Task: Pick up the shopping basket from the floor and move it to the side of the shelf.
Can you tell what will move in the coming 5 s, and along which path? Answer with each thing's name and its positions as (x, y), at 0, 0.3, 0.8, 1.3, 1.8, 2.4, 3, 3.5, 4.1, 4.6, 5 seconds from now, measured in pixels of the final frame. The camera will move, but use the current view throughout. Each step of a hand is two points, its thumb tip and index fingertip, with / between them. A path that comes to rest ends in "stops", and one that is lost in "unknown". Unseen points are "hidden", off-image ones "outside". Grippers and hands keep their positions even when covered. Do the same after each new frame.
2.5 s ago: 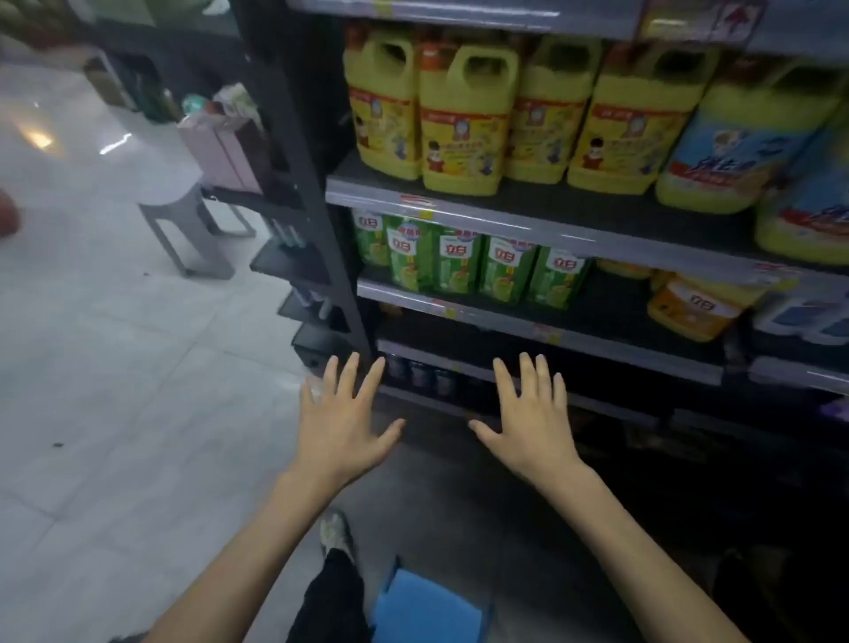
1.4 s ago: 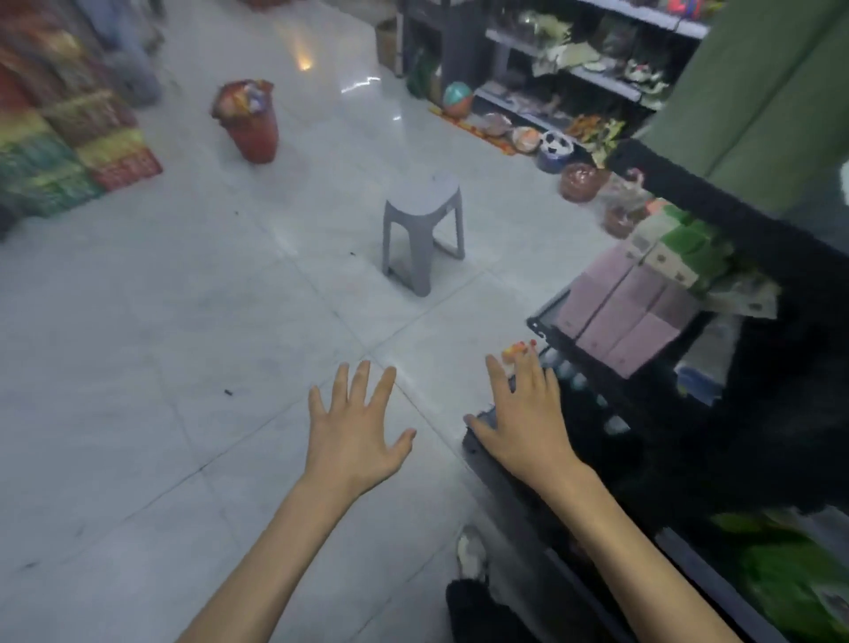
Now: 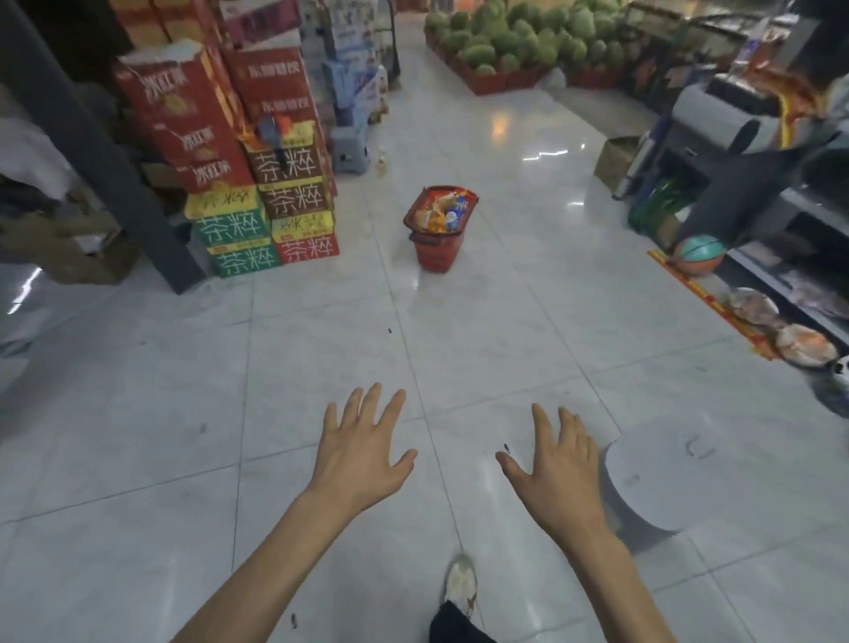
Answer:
left hand: (416, 442)/(398, 383) (439, 288)/(422, 246) (439, 176)/(424, 152) (467, 137)/(455, 122) (480, 119)/(464, 108) (454, 134)/(435, 142) (452, 151)/(444, 161) (438, 198)/(427, 207) (429, 199)/(425, 213) (417, 219)/(416, 226) (418, 224)/(420, 234)
right hand: (503, 447)/(543, 403) (503, 296)/(533, 263) (491, 176)/(508, 152) (506, 137)/(516, 120) (509, 115)/(513, 104) (476, 106)/(469, 97) (467, 132)/(456, 127) (459, 171)/(450, 170) (445, 184)/(444, 183) (443, 188)/(444, 185) (447, 191)/(449, 190)

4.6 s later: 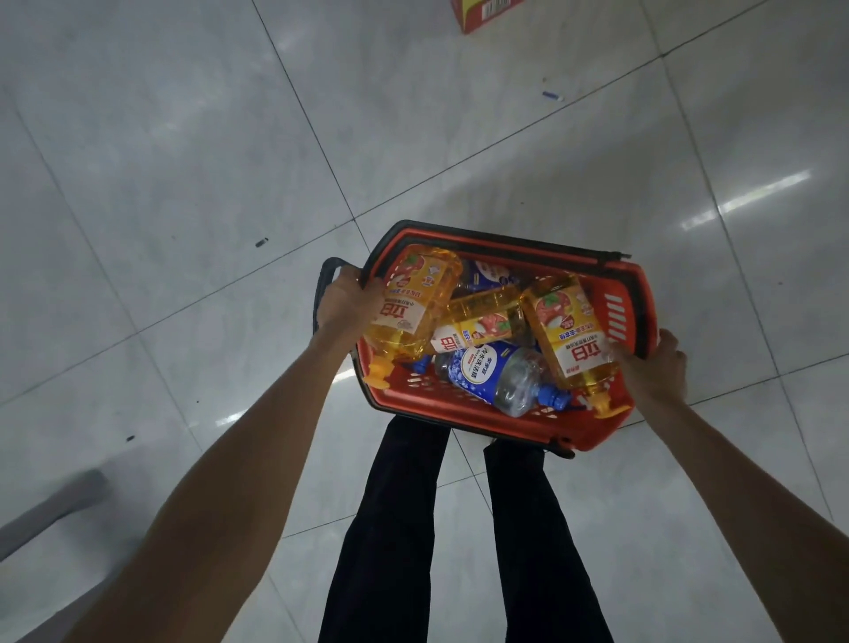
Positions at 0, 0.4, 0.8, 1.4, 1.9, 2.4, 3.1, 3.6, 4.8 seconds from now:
red shopping basket: (501, 337) (502, 345) (499, 343) (461, 381) (264, 418) (38, 333) outside outside outside
yellow dish soap pump bottle: (570, 335) (570, 335) (569, 335) (560, 357) (208, 345) outside outside outside outside
yellow dish soap pump bottle: (475, 322) (475, 322) (469, 324) (398, 376) outside outside outside outside outside
left hand: (375, 277)/(362, 277) (379, 280)/(369, 285) (387, 271)/(378, 290) (238, 314)/(265, 365) outside outside outside outside outside
right hand: (605, 339)/(654, 335) (607, 347)/(641, 350) (615, 338)/(632, 347) (628, 335)/(660, 353) (193, 212)/(315, 245) outside outside outside outside

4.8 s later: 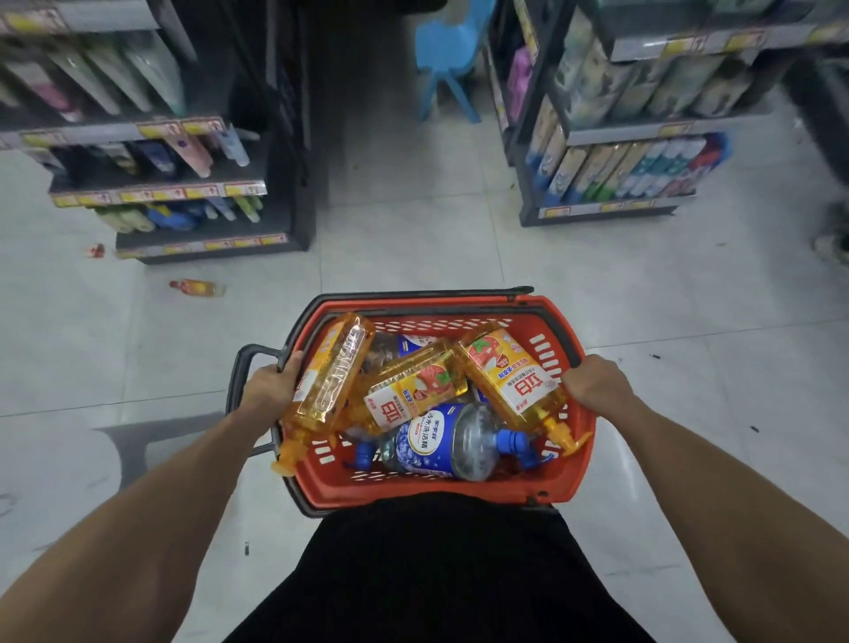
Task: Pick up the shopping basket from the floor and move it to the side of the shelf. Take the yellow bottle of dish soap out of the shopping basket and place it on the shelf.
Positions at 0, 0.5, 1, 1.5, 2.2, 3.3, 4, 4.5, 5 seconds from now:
red shopping basket: (435, 403) (440, 262) (413, 153) (418, 71) (362, 31) (396, 70) (371, 149) (370, 139) (376, 144)
yellow dish soap pump bottle: (511, 378) (506, 214) (465, 89) outside outside (349, 48) (339, 122) stops
yellow dish soap pump bottle: (411, 388) (423, 229) (389, 110) (398, 17) outside (397, 58) (374, 138) stops
left hand: (303, 349)/(295, 387) (322, 198)/(316, 240) (300, 74)/(303, 112) (321, 6)/(327, 41) (282, 1)/(305, 41) (439, 72)/(452, 75) (401, 158)/(409, 160) (384, 108)/(394, 131) (370, 88)/(360, 104)
right hand: (555, 366)/(568, 373) (545, 190)/(555, 199) (497, 70)/(510, 84) outside outside (330, 28)/(325, 37) (334, 104)/(323, 110) (348, 80)/(331, 94) (350, 75)/(334, 89)

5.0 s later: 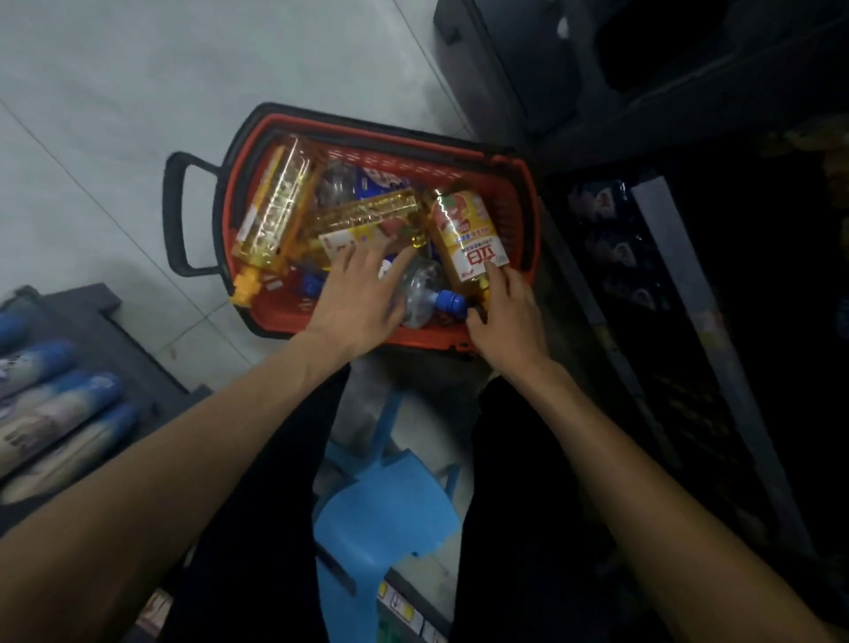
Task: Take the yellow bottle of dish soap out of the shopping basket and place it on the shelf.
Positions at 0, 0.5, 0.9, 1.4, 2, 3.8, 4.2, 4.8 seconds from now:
yellow dish soap pump bottle: (468, 240) (468, 240) (468, 240) (468, 240) (474, 252) hidden (674, 391) (673, 428)
left hand: (401, 298)/(403, 248) (444, 276)/(444, 239) (446, 277)/(452, 237) (465, 300)/(476, 260) (479, 325)/(494, 279) unknown
right hand: (471, 313)/(494, 265) (479, 281)/(491, 249) (478, 301)/(487, 260) (472, 348)/(481, 321) (495, 365)/(496, 349) unknown

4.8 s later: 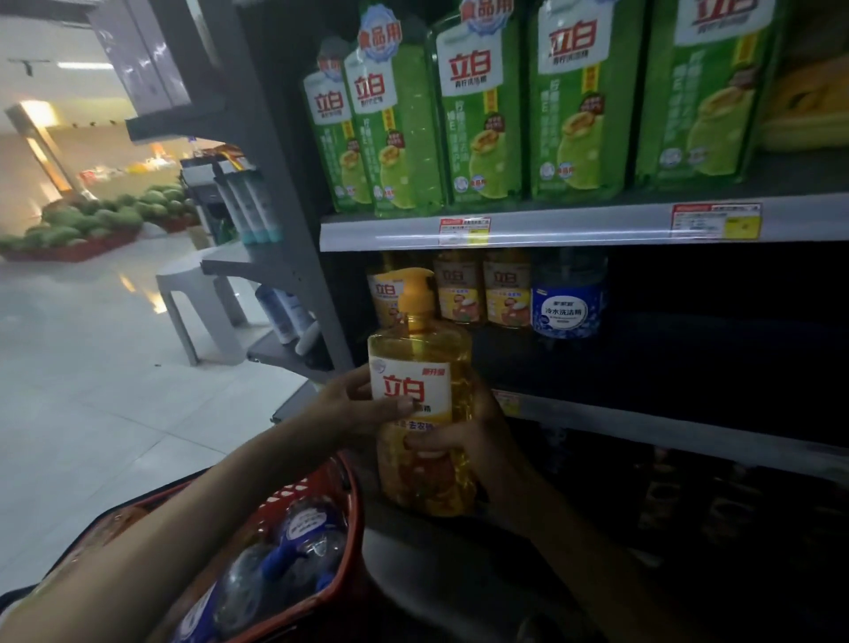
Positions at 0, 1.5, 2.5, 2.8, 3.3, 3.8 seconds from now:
yellow dish soap pump bottle: (422, 411) (458, 307) (443, 296) (439, 295) (442, 294) (442, 301)
left hand: (415, 416)/(409, 385) (455, 315)/(426, 289) (433, 308)/(420, 295) (426, 309)/(416, 293) (426, 316)/(415, 298) (427, 328)/(419, 315)
right hand: (405, 444)/(429, 371) (446, 335)/(458, 311) (439, 330)/(460, 301) (437, 329)/(453, 299) (431, 329)/(453, 294) (448, 334)/(463, 306)

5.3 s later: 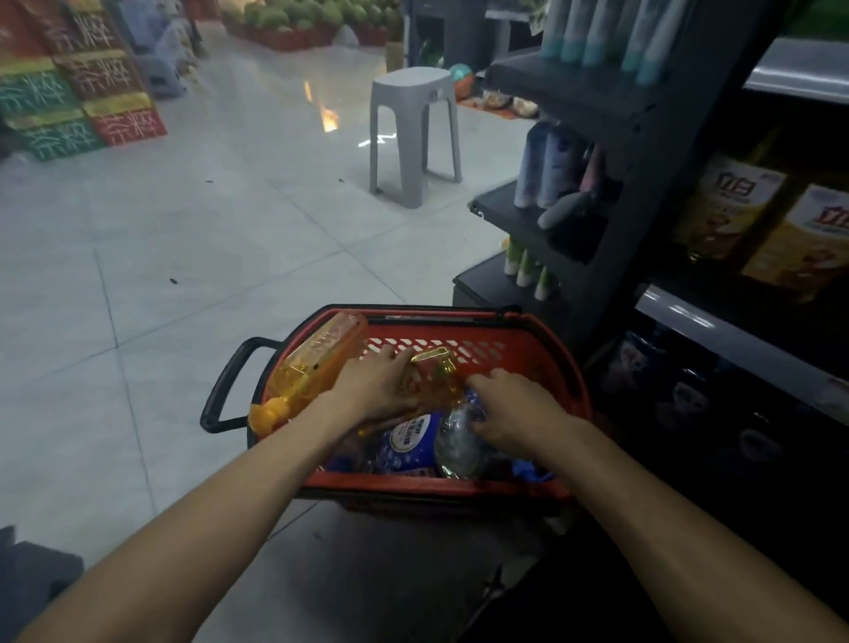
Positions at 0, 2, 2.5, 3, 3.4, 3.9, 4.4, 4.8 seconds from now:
yellow dish soap pump bottle: (418, 381) (555, 278) (577, 354) (695, 336) outside outside outside outside
left hand: (425, 402)/(413, 346) (587, 295)/(566, 303) (623, 397)/(598, 332) (720, 390)/(715, 318) outside outside outside outside
right hand: (468, 416)/(468, 391) (635, 274)/(581, 270) unknown

